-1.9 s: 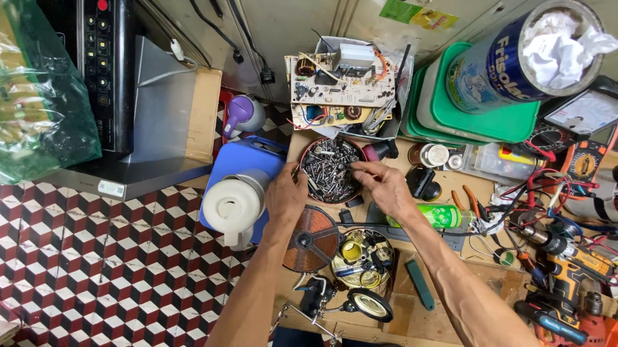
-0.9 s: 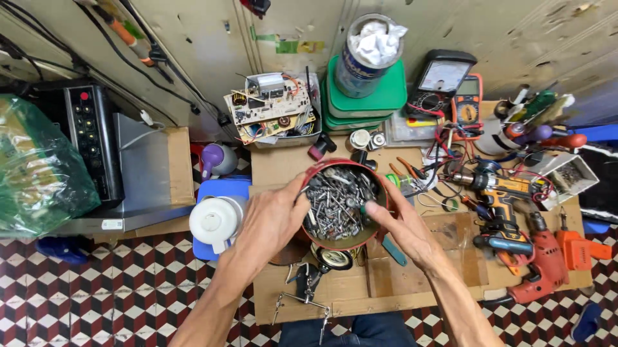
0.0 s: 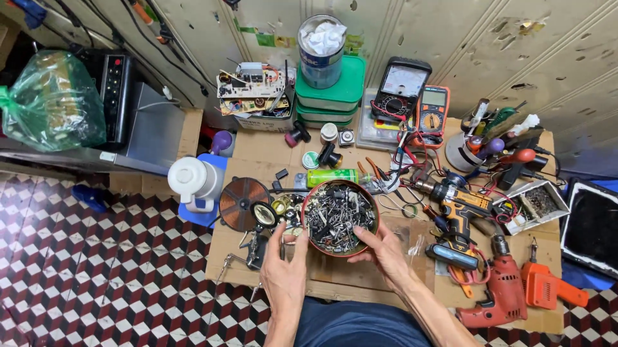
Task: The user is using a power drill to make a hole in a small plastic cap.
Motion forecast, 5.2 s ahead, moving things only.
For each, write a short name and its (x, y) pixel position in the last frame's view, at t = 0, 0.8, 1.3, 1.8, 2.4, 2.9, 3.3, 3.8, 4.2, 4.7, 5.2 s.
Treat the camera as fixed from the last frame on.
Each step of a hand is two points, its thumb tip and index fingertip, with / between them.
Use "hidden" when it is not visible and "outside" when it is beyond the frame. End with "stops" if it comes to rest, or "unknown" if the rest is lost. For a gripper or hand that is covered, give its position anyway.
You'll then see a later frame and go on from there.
round red tin of screws: (340, 219) (347, 229) (334, 216) (289, 171) (261, 155) (252, 145) stops
red corded power drill: (506, 284) (506, 284) (506, 284) (506, 284) (506, 284) (506, 284) (478, 267) (501, 273) (549, 277) (517, 246) (521, 228)
thin metal drill bit: hidden hidden hidden (260, 173) (216, 182) (331, 177) (424, 208) (462, 207) (467, 206) (447, 185) (439, 176)
left hand: (302, 235)/(288, 225) (351, 211)/(344, 202) (350, 213)/(343, 206) (250, 170)/(256, 168) (213, 180)/(217, 180) (331, 177)/(331, 175) (426, 209)/(422, 203) (458, 198)/(461, 200) (460, 198)/(463, 202) (435, 180)/(443, 177) (438, 178)/(447, 175)
right hand: (357, 229)/(353, 216) (361, 239)/(365, 208) (356, 233)/(352, 208) (305, 183)/(303, 179) (276, 159)/(277, 156) (449, 244)/(450, 240) (459, 281)/(455, 288) (510, 294)/(492, 297) (566, 315)/(530, 314) (544, 279)/(514, 274) (528, 264)/(503, 253)

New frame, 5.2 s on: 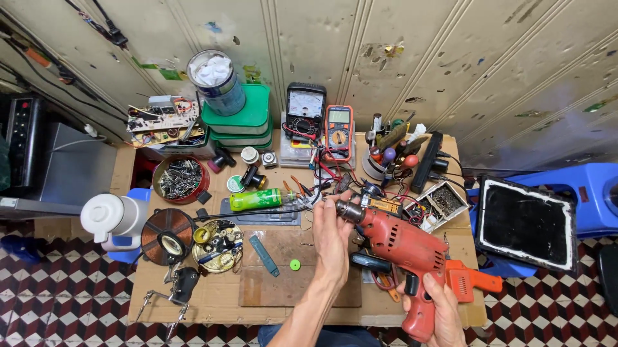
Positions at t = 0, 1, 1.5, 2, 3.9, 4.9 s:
red corded power drill: (404, 244) (331, 302) (340, 327) (345, 338) (320, 323) (338, 310)
small green plastic cap: (295, 264) (295, 264) (295, 264) (295, 264) (271, 244) (276, 244)
thin metal drill bit: (330, 200) hidden hidden hidden (268, 255) (281, 249)
left hand: (327, 202)/(339, 198) (261, 198)/(280, 204) (264, 203)/(290, 210) (339, 233)/(346, 254) (251, 245)/(273, 231) (255, 241)/(273, 236)

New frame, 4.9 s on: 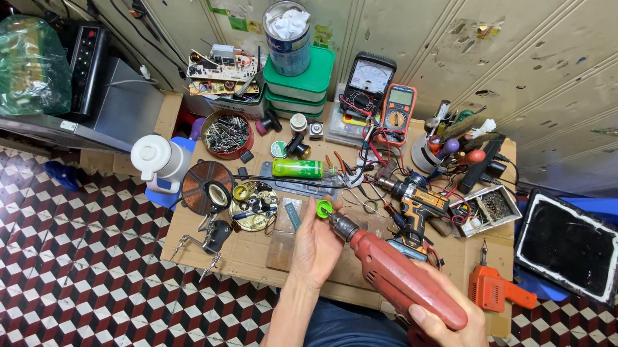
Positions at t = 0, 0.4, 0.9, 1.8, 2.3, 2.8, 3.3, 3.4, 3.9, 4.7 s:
red corded power drill: (401, 278) (389, 280) (366, 284) (374, 276) (355, 284) (377, 269) (374, 270) (373, 272) (371, 273) (392, 281)
small green plastic cap: (324, 208) (323, 206) (317, 202) (316, 204) (315, 205) (320, 203) (322, 201) (322, 201) (325, 204) (312, 198)
left hand: (308, 200)/(326, 199) (315, 196)/(328, 200) (309, 189)/(321, 197) (308, 189)/(321, 199) (307, 192)/(320, 200) (311, 189)/(324, 199) (313, 189)/(325, 200) (314, 190)/(327, 200) (319, 192)/(328, 203) (299, 187)/(316, 195)
right hand: (416, 307)/(417, 264) (397, 311)/(408, 263) (367, 319)/(388, 265) (376, 306)/(387, 258) (355, 318)/(376, 264) (378, 300)/(391, 259) (374, 301)/(391, 256) (372, 303)/(392, 255) (374, 303)/(389, 256) (392, 312)/(410, 265)

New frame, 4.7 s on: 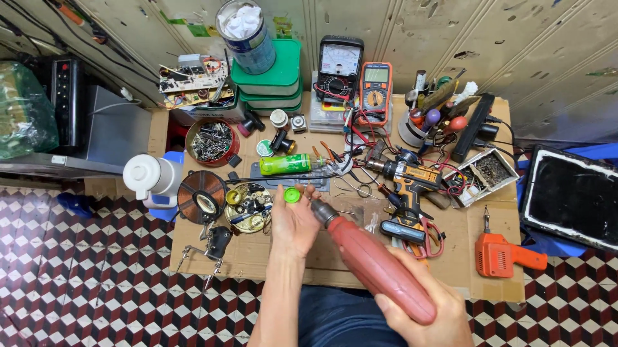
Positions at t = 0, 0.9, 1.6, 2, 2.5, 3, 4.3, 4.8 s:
red corded power drill: (379, 267) (417, 260) (437, 262) (433, 264) (406, 286) (381, 280) (346, 287) (343, 287)
small green plastic cap: (292, 195) hidden (323, 218) (321, 217) (314, 223) (316, 226) (283, 221) (277, 225)
thin metal drill bit: (310, 199) (352, 209) (359, 205) (353, 208) (323, 231) hidden hidden hidden
left hand: (281, 185)/(300, 190) (307, 191)/(311, 186) (332, 223)/(317, 198) (331, 224)/(316, 205) (299, 216)/(316, 206) (304, 220)/(323, 213) (276, 211)/(294, 208) (268, 212)/(280, 218)
right hand: (382, 298)/(396, 249) (423, 286)/(432, 253) (454, 285)/(450, 252) (449, 290)/(445, 253) (421, 313)/(423, 267) (391, 309)/(398, 265) (356, 318)/(365, 265) (356, 321)/(361, 267)

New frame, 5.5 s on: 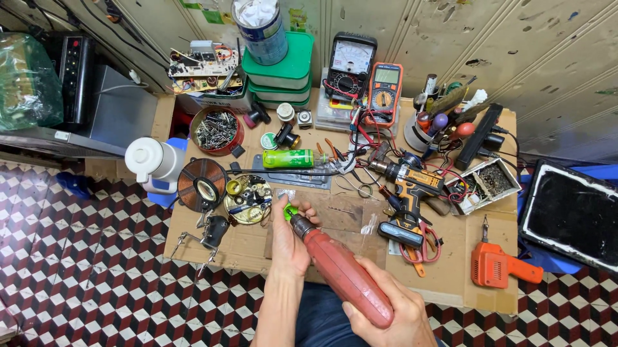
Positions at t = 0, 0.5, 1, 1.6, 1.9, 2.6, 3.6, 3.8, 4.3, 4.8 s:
red corded power drill: (346, 274) (338, 279) (351, 269) (338, 279) (341, 275) (352, 258) (349, 267) (360, 263) (356, 266) (384, 266)
small green plastic cap: (290, 211) (291, 210) (291, 210) (293, 211) (292, 211) (307, 206) hidden hidden hidden (288, 212)
left hand: (284, 196)/(295, 205) (287, 196)/(297, 206) (286, 196)/(299, 208) (289, 198)/(300, 209) (289, 198)/(300, 210) (298, 192)/(309, 206) (306, 195)/(306, 212) (310, 191)/(311, 208) (315, 196)/(311, 213) (275, 191)/(289, 207)
right hand: (350, 309)/(362, 257) (343, 310)/(357, 259) (352, 296)/(360, 250) (341, 310)/(357, 260) (341, 306)/(356, 257) (351, 294)/(367, 242) (356, 314)/(373, 252) (360, 297)/(372, 253) (362, 295)/(376, 254) (390, 293)/(399, 258)

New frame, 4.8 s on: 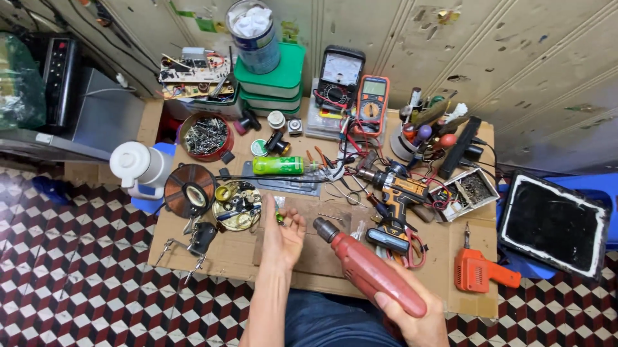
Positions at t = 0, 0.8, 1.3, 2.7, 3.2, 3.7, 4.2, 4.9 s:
red corded power drill: (375, 272) (387, 272) (384, 262) (412, 254) (416, 255) (417, 249) (402, 250) (401, 244)
small green plastic cap: (280, 218) (285, 211) (292, 208) (359, 188) (365, 184) (375, 178) (374, 179) (362, 177)
thin metal drill bit: hidden hidden (302, 214) hidden hidden hidden hidden (355, 166)
left hand: (267, 197)/(281, 213) (271, 196)/(292, 210) (279, 193)/(297, 203) (381, 169)/(376, 186) (391, 168)/(382, 186) (420, 180)/(408, 185) (416, 187)/(404, 205) (387, 159)/(388, 170)
right hand: (381, 299)/(389, 264) (396, 294)/(401, 262) (404, 278)/(390, 252) unknown

